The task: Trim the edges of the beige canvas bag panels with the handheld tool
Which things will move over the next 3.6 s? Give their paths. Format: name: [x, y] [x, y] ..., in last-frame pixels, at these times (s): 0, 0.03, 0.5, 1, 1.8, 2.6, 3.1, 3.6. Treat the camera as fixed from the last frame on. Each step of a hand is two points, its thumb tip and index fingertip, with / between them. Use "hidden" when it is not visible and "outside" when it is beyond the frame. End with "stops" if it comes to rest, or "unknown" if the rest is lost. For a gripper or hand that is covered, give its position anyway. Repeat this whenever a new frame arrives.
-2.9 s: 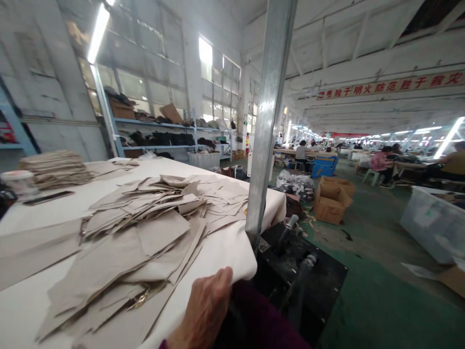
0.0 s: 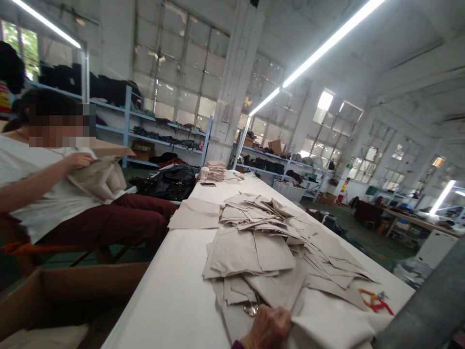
white table cover cloth: [190, 286] [190, 285] [205, 291] [237, 348] [214, 325] [201, 316] stops
left hand: [283, 322]/[284, 327] [283, 322]/[284, 326] [287, 320]/[288, 328] [290, 323]/[287, 317] [288, 321]/[284, 321] stops

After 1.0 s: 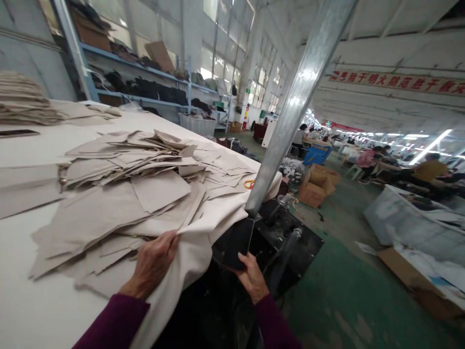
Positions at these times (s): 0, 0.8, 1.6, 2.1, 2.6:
white table cover cloth: [109, 302] [51, 317] [15, 330] stops
smartphone: [238, 244] [225, 332] outside stops
right hand: [239, 254]/[237, 248] [235, 299]/[207, 333] [220, 323]/outside [218, 324]/outside [219, 322]/outside

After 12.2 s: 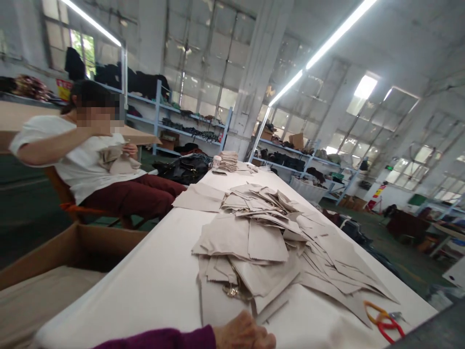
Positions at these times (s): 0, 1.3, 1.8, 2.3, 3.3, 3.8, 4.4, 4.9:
white table cover cloth: [182, 276] [176, 244] stops
black handheld trimmer: hidden hidden hidden outside [181, 326] outside outside outside
beige canvas bag panel: [240, 239] [243, 237] [217, 304] [200, 305] [205, 301] [212, 314] [203, 329] outside
left hand: [262, 348]/[260, 348] [215, 217]/[215, 216] [179, 336]/[185, 329] [147, 334]/[165, 290] [146, 336]/[165, 304] [212, 249]/[208, 261] [214, 276]/[210, 290] [197, 300]/[192, 322]

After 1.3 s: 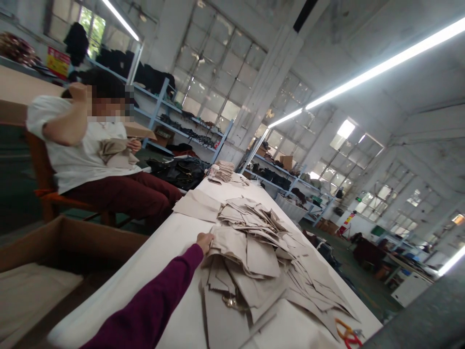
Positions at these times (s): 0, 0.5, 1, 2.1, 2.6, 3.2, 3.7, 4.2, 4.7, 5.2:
black handheld trimmer: hidden hidden outside [214, 322] outside outside [262, 347] outside outside outside
beige canvas bag panel: [241, 250] [223, 311] [213, 309] [215, 306] [215, 321] [213, 332] outside outside outside outside
left hand: [220, 228]/[218, 228] [196, 336]/[199, 331] [177, 330]/[186, 293] [175, 333]/[184, 307] [220, 259]/[216, 270] [228, 284]/[223, 296] [219, 303]/[214, 322] [220, 314]/[214, 338] [212, 344]/outside outside

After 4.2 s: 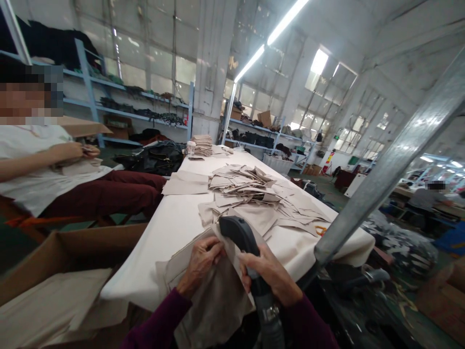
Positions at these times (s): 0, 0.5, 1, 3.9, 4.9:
black handheld trimmer: [248, 250] [254, 267] [325, 339] hidden [237, 266]
beige canvas bag panel: [217, 281] [212, 298] [203, 326] [186, 235] [176, 239]
left hand: [222, 243]/[221, 256] [220, 258]/[219, 273] [206, 271]/[202, 280] [210, 267]/[217, 263] [208, 267]/[216, 267]
right hand: [239, 259]/[244, 275] [244, 272]/[249, 286] outside unknown

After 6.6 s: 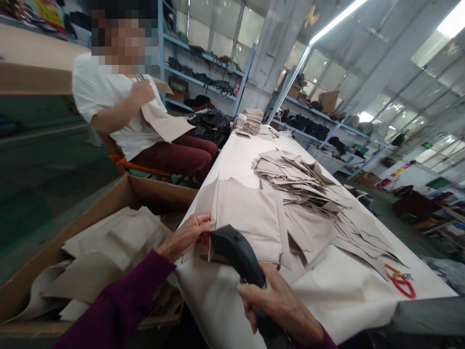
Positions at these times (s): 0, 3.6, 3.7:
black handheld trimmer: [243, 262] hidden [332, 300]
beige canvas bag panel: [240, 221] [262, 171] [262, 171]
beige canvas bag panel: [308, 230] [304, 235] [299, 234]
left hand: [218, 223]/[214, 232] [281, 230]/[280, 235] [277, 234]/[276, 237]

